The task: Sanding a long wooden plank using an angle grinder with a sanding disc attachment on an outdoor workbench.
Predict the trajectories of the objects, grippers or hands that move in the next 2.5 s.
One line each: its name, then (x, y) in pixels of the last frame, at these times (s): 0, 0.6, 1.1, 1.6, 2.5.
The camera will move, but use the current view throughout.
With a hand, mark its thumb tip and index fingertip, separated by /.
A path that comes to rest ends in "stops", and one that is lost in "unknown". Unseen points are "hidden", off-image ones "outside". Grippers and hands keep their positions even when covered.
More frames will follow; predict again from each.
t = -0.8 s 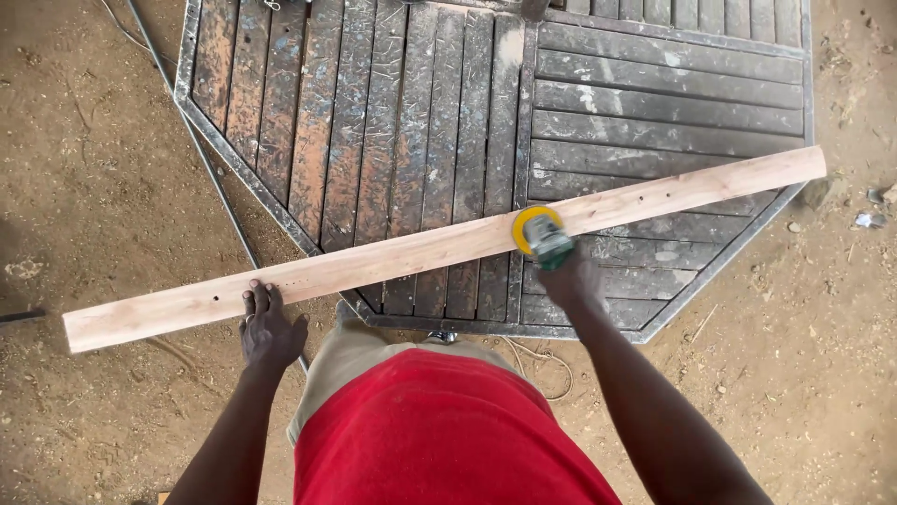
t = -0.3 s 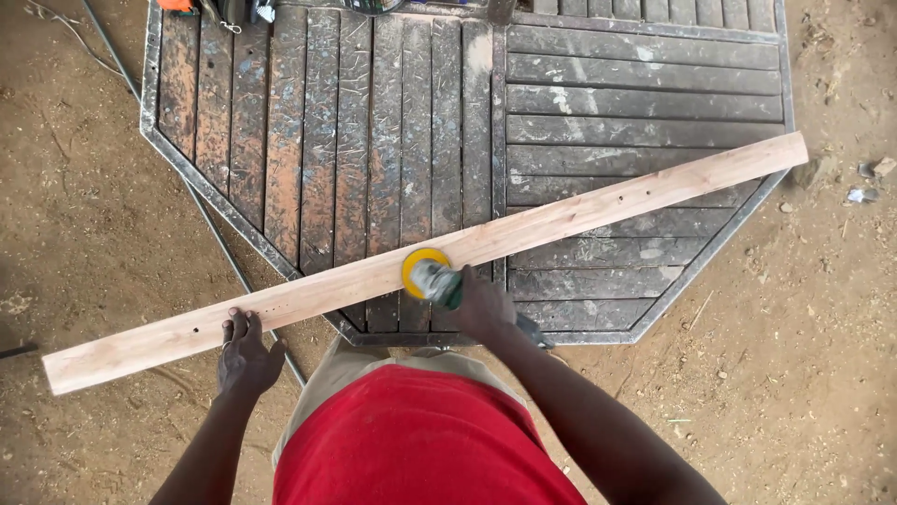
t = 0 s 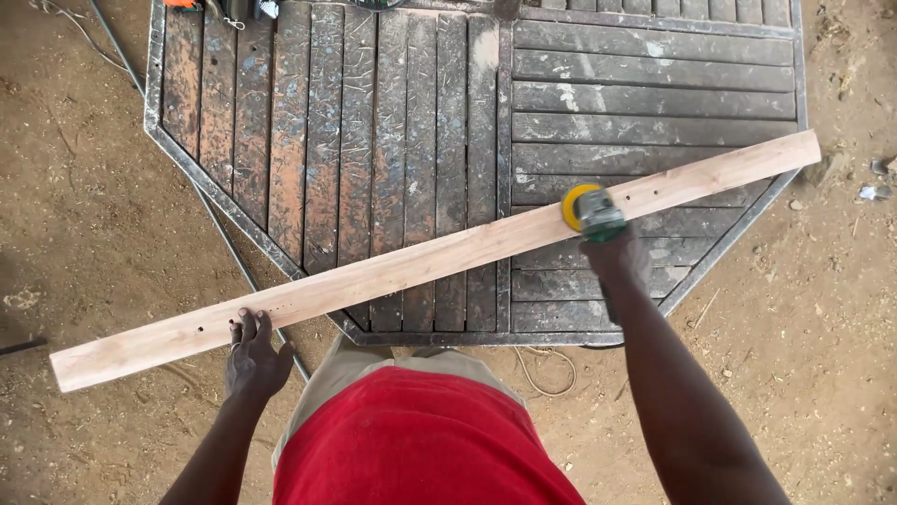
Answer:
green angle grinder with yellow sanding disc: (598, 220) (448, 267) (538, 233) (589, 232) (649, 226)
left hand: (292, 346)/(264, 314) (304, 327)/(278, 311) (305, 332)/(280, 314) (360, 309)/(354, 281) (365, 314)/(364, 292)
right hand: (581, 248)/(617, 231) (449, 299)/(476, 259) (529, 262)/(562, 238) (571, 262)/(608, 244) (628, 253)/(664, 242)

